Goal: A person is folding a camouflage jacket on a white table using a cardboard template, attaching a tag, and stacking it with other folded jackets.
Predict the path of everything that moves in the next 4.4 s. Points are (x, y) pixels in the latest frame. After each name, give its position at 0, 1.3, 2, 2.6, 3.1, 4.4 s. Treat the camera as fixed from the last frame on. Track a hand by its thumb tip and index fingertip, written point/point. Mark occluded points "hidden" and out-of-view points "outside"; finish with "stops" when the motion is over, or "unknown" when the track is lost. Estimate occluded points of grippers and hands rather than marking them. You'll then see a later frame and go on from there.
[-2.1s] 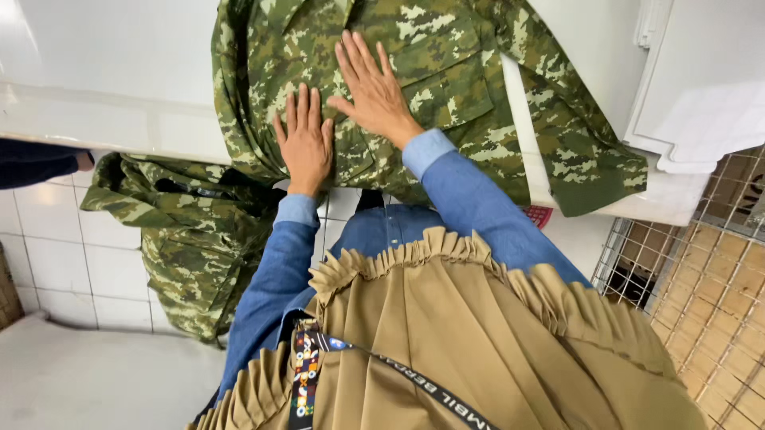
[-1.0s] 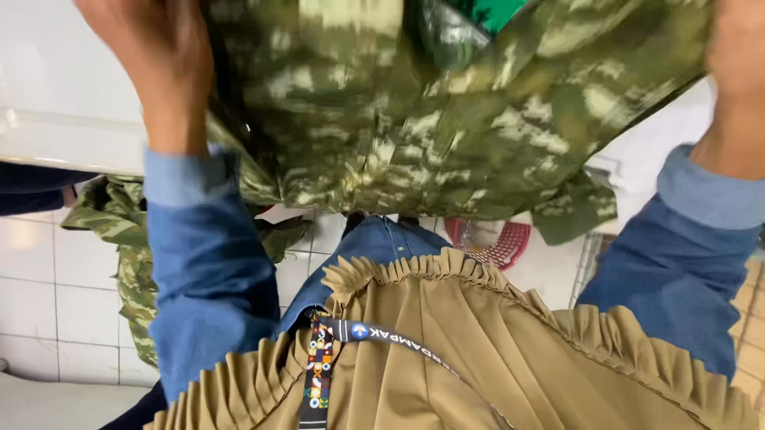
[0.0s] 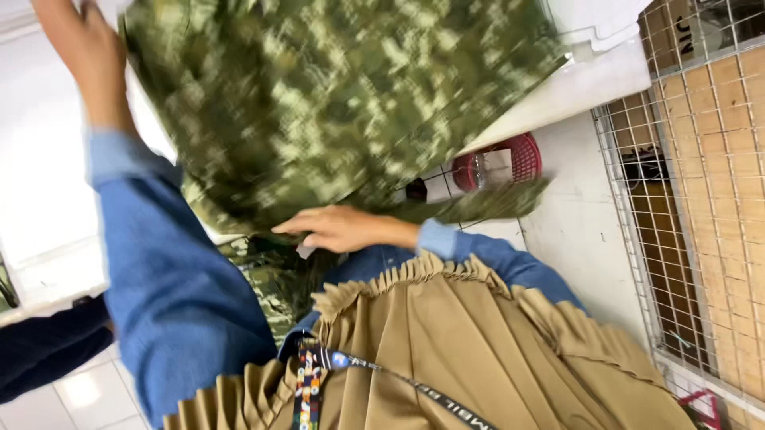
green camouflage jacket: (341, 102) (407, 10) (402, 9) (383, 21) outside outside
white cardboard template: outside outside outside outside outside (745, 32)
left hand: outside (385, 70)/(359, 20) outside (219, 143)/(189, 135) (263, 95)/(230, 69) (464, 106)/(446, 78)
right hand: (305, 248)/(279, 231) outside (536, 24)/outside (561, 26)/outside (578, 66)/(606, 38) (707, 14)/outside

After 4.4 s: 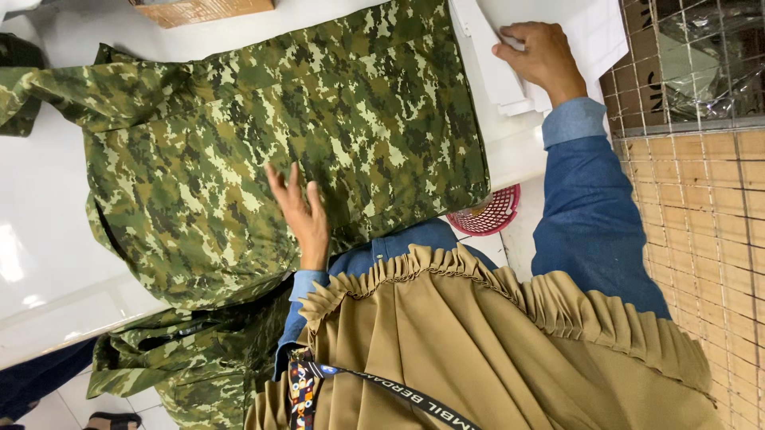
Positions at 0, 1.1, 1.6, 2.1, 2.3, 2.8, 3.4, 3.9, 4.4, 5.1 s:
green camouflage jacket: (287, 149) (287, 149) (287, 149) (287, 149) (287, 149) (287, 149) (287, 149) (287, 149) (181, 151) (220, 196)
white cardboard template: (556, 36) (212, 201) (194, 190) (195, 184) (185, 189) (194, 197) (190, 203) (191, 199) (180, 208) (125, 198)
left hand: (314, 187)/(295, 167) (119, 272)/(131, 274) (167, 280)/(156, 273) (152, 270)/(145, 269) (136, 279)/(130, 277) (181, 221)/(147, 208) (185, 217)/(151, 196) (194, 213)/(155, 193) (193, 212)/(148, 194) (178, 213)/(148, 196)
right hand: (493, 49)/(495, 31) (287, 161)/(280, 142) (249, 162)/(251, 147) (266, 164)/(264, 153) (253, 168)/(252, 157) (262, 185)/(279, 182) (272, 192)/(279, 195) (275, 195)/(279, 198) (21, 118)/(31, 117) (155, 208)/(154, 180)

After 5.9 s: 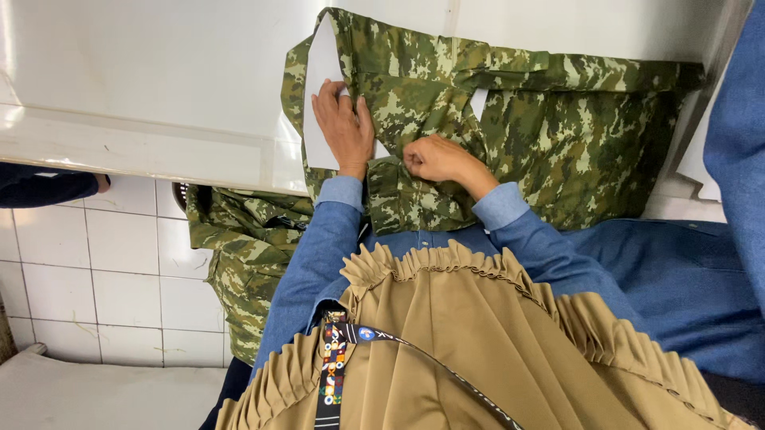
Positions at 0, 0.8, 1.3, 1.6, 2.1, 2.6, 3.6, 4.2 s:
green camouflage jacket: (496, 131) (534, 139) (527, 148) (527, 151) (530, 150) (532, 144) (517, 126) (497, 113)
white cardboard template: (323, 84) (336, 118) (336, 118) (336, 118) (336, 118) (336, 118) (336, 118) (365, 131)
left hand: (359, 97)/(356, 107) (483, 107)/(475, 57) (467, 105)/(463, 65) (459, 114)/(473, 90) (462, 113)/(461, 107) (475, 120)/(474, 112) (459, 103)/(452, 101) (371, 102)/(345, 61)
right hand: (415, 166)/(408, 170) (378, 132)/(368, 99) (538, 126)/(536, 127) (544, 112)/(548, 110) (543, 109)/(563, 98) (519, 94)/(555, 64) (632, 79)/(666, 65) (381, 133)/(382, 128)

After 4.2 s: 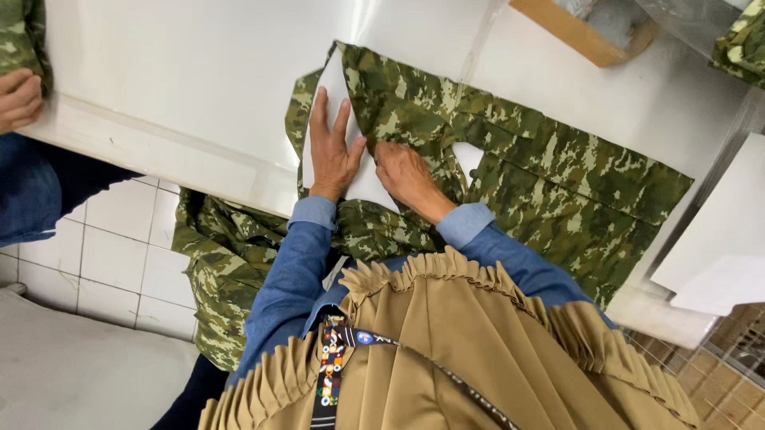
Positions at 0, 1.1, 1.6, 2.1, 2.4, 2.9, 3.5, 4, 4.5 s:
green camouflage jacket: (484, 185) (473, 160) (488, 184) (485, 201) (488, 194) (496, 198) (502, 206) (491, 197) (486, 187)
white cardboard template: (359, 167) (357, 177) (324, 144) stops
left hand: (368, 143)/(350, 100) (343, 115)/(341, 89) (403, 185)/(395, 134) (398, 186)/(419, 158) (384, 179)/(414, 166) (401, 210)/(410, 189) (401, 185)/(394, 191) (403, 183)/(393, 189) (408, 179)/(400, 185)
right hand: (376, 170)/(378, 165) (350, 107)/(342, 68) (399, 152)/(390, 120) (433, 257)/(408, 242) (533, 233)/(553, 229) (584, 191)/(621, 190) (661, 216)/(656, 222) (597, 199)/(630, 194) (515, 132)/(526, 88)

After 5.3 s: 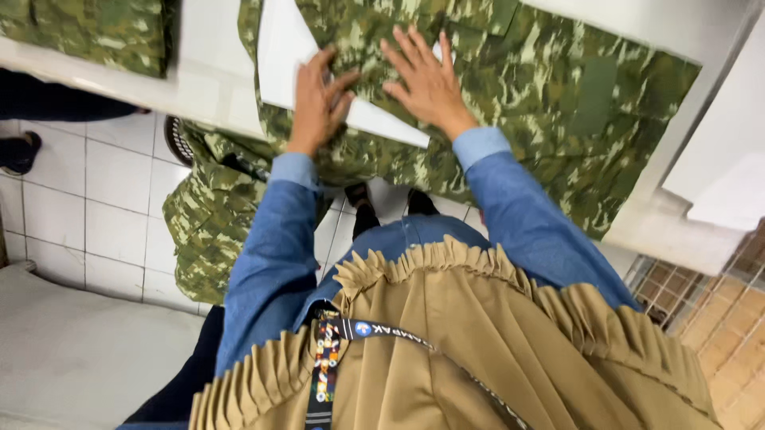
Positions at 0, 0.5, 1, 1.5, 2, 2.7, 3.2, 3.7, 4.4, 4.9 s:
green camouflage jacket: (478, 102) (458, 129) (472, 121) (457, 83) (444, 85) (451, 95) (461, 91) (459, 81) (440, 87) (428, 81)
left hand: (353, 99)/(357, 78) (325, 107)/(336, 76) (315, 100)/(319, 67) (310, 90)/(312, 78) (283, 99)/(283, 73) (391, 114)/(383, 112) (382, 108)/(380, 101) (382, 92)/(381, 96) (384, 96)/(394, 85) (400, 105)/(387, 64)
right hand: (378, 94)/(377, 51) (359, 198)/(381, 201) (450, 62)/(434, 66) (427, 109)/(439, 131) (394, 114)/(402, 106) (511, 201)/(508, 180) (620, 134)/(632, 145) (630, 121)/(639, 145) (507, 103)/(540, 65) unknown

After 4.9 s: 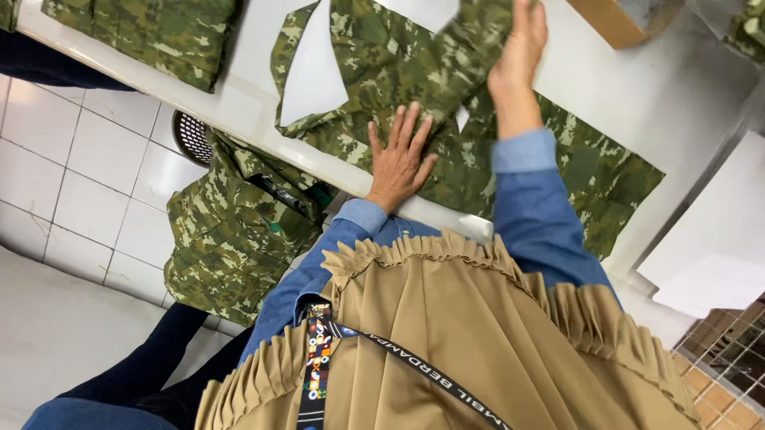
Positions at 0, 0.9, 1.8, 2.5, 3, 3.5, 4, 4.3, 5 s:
green camouflage jacket: (460, 143) (420, 124) (446, 99) (455, 105) (456, 126) (456, 135) (444, 131) (427, 136) (414, 133)
small clear plastic clip: hidden hidden hidden hidden hidden hidden hidden (432, 96) (337, 87)
left hand: (430, 157)/(428, 121) (342, 96)/(327, 103) (316, 100)/(296, 94) (342, 65)/(333, 81) (344, 85)/(331, 90) (350, 93)/(343, 97) (347, 94)/(337, 99) (350, 94)/(341, 88) (344, 95)/(334, 82)

